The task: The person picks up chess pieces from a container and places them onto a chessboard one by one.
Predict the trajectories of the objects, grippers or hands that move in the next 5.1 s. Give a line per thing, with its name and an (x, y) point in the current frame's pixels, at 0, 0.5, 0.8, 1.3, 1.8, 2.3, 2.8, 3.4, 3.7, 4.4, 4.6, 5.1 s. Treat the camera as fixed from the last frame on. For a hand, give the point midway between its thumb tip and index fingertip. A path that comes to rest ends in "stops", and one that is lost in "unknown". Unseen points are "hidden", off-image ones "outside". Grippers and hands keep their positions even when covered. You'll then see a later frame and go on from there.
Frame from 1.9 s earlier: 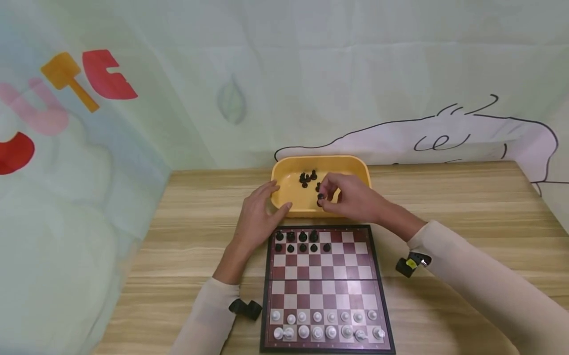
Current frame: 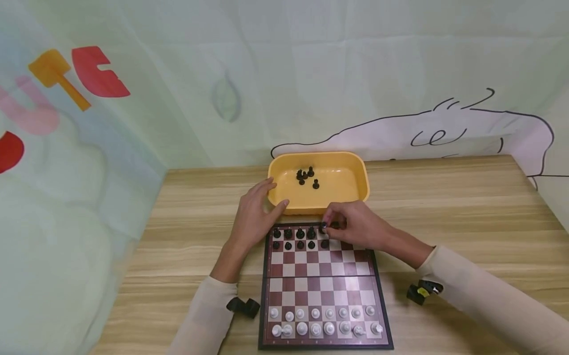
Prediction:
right hand: (314, 226) (314, 227) (314, 227) (314, 227) (314, 227) (310, 212) (307, 189) (298, 176) (295, 173) (289, 178) stops

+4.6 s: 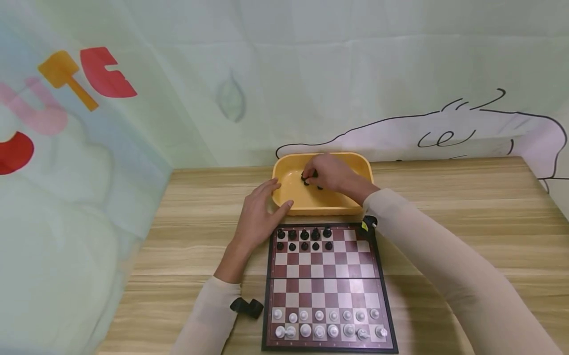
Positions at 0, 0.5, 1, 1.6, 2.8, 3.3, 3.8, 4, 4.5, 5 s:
black chess pawn: (306, 182) (307, 183) (307, 181) (310, 176) (328, 186) (335, 198) (339, 211) (340, 217) (339, 230) (340, 241)
right hand: (294, 180) (296, 181) (296, 179) (298, 174) (320, 184) (327, 198) (331, 210) (331, 216) (332, 229) (330, 239)

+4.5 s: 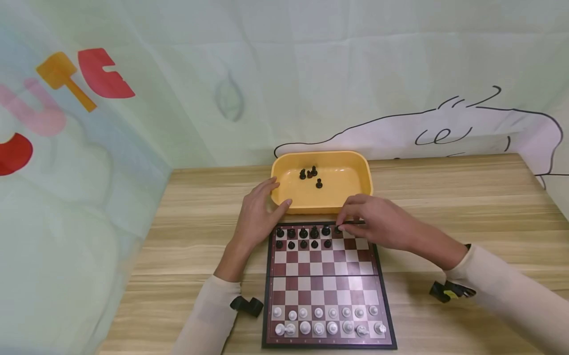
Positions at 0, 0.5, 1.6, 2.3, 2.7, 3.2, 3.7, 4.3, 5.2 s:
black chess pawn: (337, 229) (338, 239) stops
right hand: (330, 228) (328, 237) (328, 241) (327, 242) (324, 235) (320, 206) (317, 188) (311, 172) (306, 169)

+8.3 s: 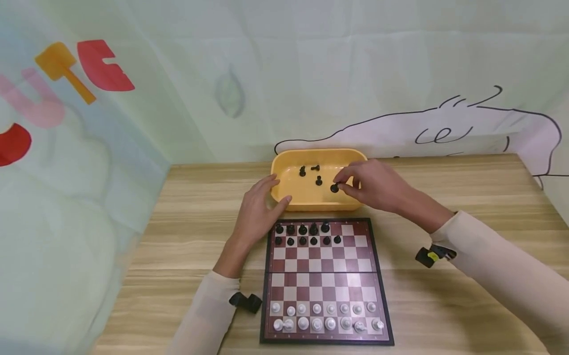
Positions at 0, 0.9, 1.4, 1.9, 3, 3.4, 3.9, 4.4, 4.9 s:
black chess bishop: (335, 187) (337, 208) (337, 218) (335, 224) (336, 228) stops
right hand: (326, 187) (328, 208) (326, 218) (327, 224) (325, 228) (326, 230) (325, 229) (325, 229) (327, 220)

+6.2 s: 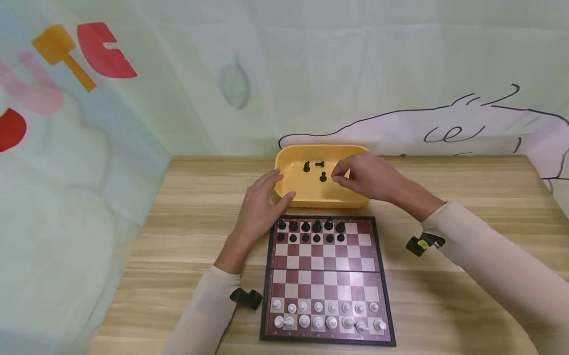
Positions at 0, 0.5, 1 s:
right hand: (321, 182) (314, 174) (304, 169)

